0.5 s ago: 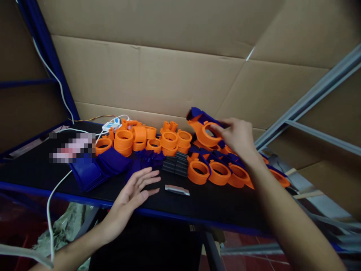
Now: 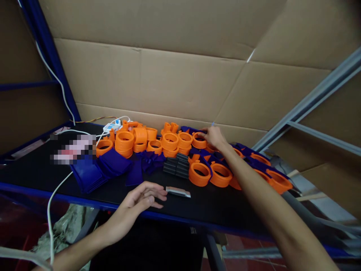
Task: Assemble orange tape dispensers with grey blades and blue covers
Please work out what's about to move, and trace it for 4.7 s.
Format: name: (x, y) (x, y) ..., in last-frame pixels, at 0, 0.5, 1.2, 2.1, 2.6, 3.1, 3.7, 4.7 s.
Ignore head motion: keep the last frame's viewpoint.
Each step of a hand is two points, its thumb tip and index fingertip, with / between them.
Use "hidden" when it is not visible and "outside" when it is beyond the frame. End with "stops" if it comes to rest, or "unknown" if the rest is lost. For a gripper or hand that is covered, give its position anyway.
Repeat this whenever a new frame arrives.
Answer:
blue plastic cover: (201, 127) (196, 133) hidden (200, 138) stops
orange tape dispenser body: (184, 139) (184, 139) (184, 139) (139, 217) (145, 217) (148, 218) (150, 219) (144, 221)
grey serrated blade: hidden hidden hidden hidden hidden (172, 189) (172, 178) (155, 177)
left hand: (154, 194)/(163, 188) (157, 199)/(167, 199) (161, 203)/(170, 205) (138, 174)/(150, 170) (146, 176)/(154, 173) (148, 179)/(155, 174) (155, 183)/(159, 178) (153, 180)/(157, 175)

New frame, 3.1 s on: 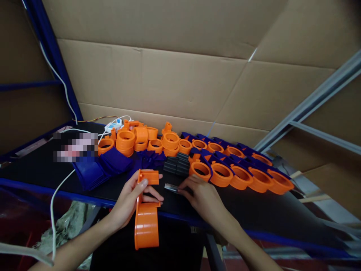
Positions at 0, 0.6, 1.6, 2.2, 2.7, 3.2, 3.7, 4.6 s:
orange tape dispenser body: (147, 214) (149, 215) (145, 217) (146, 216) (150, 214) (145, 215) (136, 215) (140, 214)
grey serrated blade: (172, 188) (172, 177) (155, 176) (154, 175) (151, 172) (148, 172) (142, 170) (142, 170)
black roller: hidden hidden (181, 157) (181, 157) (156, 178) (148, 177) (143, 175) (142, 174)
small blue side cap: hidden hidden hidden hidden hidden hidden (151, 157) (156, 176)
left hand: (148, 177)/(155, 173) (155, 181)/(159, 177) (153, 179)/(157, 174) (153, 178)/(156, 174) (156, 182)/(156, 175) (150, 179)/(153, 179) (143, 172)/(155, 182) (145, 175)/(147, 176)
right hand: (181, 189)/(180, 190) (176, 181)/(175, 181) (187, 157)/(187, 156) (184, 160)/(182, 156) (163, 181)/(158, 176) (158, 184)/(154, 183) (154, 162)/(148, 155) (158, 176)/(153, 168)

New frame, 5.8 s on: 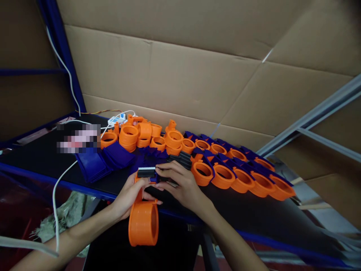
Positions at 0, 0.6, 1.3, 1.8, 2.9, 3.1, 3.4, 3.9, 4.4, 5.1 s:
orange tape dispenser body: (144, 214) (144, 215) (146, 216) (146, 221) (161, 219) (163, 219) (129, 195) (127, 187) (133, 188) (150, 195)
blue plastic cover: (135, 165) (135, 165) (135, 165) (135, 165) (135, 165) (138, 165) (140, 166) (143, 167) (159, 154) (157, 176)
grey serrated blade: (147, 169) (148, 170) (148, 172) (149, 176) hidden hidden (120, 150) hidden hidden hidden
black roller: (146, 173) (147, 175) (147, 177) (148, 182) hidden hidden hidden hidden hidden hidden
small blue side cap: (156, 176) (156, 179) (158, 181) (159, 189) hidden hidden (107, 160) (108, 156) (116, 157) (132, 168)
left hand: (153, 178)/(153, 172) (153, 180)/(152, 175) (155, 182)/(153, 176) (157, 189)/(155, 183) (142, 176)/(157, 168) (140, 169)/(162, 167) (111, 157)/(136, 153) (111, 152)/(131, 151) (119, 154)/(138, 152) (139, 165)/(142, 160)
right hand: (159, 185)/(156, 173) (161, 186)/(157, 176) (162, 186)/(158, 178) (164, 191)/(160, 184) (167, 214)/(165, 210) (169, 201)/(165, 200) (153, 182)/(150, 181) (150, 173)/(148, 175) (166, 159)/(170, 154) (164, 188)/(167, 164)

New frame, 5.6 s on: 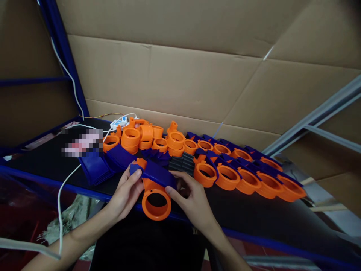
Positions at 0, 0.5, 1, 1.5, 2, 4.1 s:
orange tape dispenser body: (154, 197) (152, 199) (146, 210) (148, 214) (156, 201) (274, 154)
blue plastic cover: (160, 175) (158, 183) (165, 214) (167, 219) (168, 200) (272, 144)
grey serrated blade: hidden hidden (133, 206) (133, 210) (135, 180) hidden
small blue side cap: (135, 171) (132, 181) (137, 232) (136, 237) (135, 197) hidden
left hand: (141, 168)/(143, 155) (143, 180)/(136, 158) (155, 245)/(157, 188) (155, 250)/(158, 192) (150, 199)/(150, 170) (156, 179)/(163, 180)
right hand: (167, 186)/(169, 173) (164, 196)/(168, 182) (166, 198)/(168, 196) (168, 202)/(170, 200) (167, 201)/(170, 188) unknown

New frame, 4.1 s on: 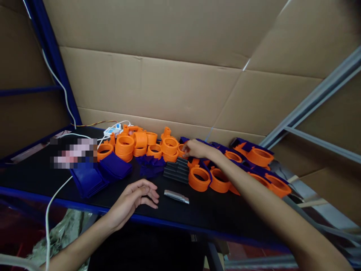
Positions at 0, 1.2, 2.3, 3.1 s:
orange tape dispenser body: hidden (146, 193) (143, 213) (143, 222)
grey serrated blade: hidden hidden (171, 193) (155, 180)
left hand: (150, 186)/(157, 187) (136, 174)/(143, 161) (150, 179)/(155, 176) (158, 191)/(160, 185)

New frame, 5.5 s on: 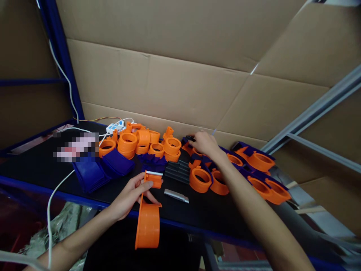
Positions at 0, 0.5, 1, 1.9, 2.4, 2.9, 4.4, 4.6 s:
orange tape dispenser body: (148, 215) (149, 216) (150, 217) (136, 211) (138, 205) (134, 209) (135, 219) (137, 219)
grey serrated blade: (154, 173) (153, 173) (152, 173) (140, 167) (134, 164) (138, 166) (144, 173) (144, 173)
black roller: (189, 139) (159, 178) (153, 179) (141, 172) (136, 168) (140, 169) (144, 177) (144, 178)
small blue side cap: hidden hidden hidden (151, 156) (148, 164) (151, 173) (152, 182) (151, 183)
right hand: (190, 141)/(189, 136) (160, 181)/(156, 176) (158, 182)/(155, 179) (154, 155)/(150, 156) (152, 167)/(146, 160) (152, 181)/(147, 167) (155, 191)/(152, 178) (156, 191)/(152, 178)

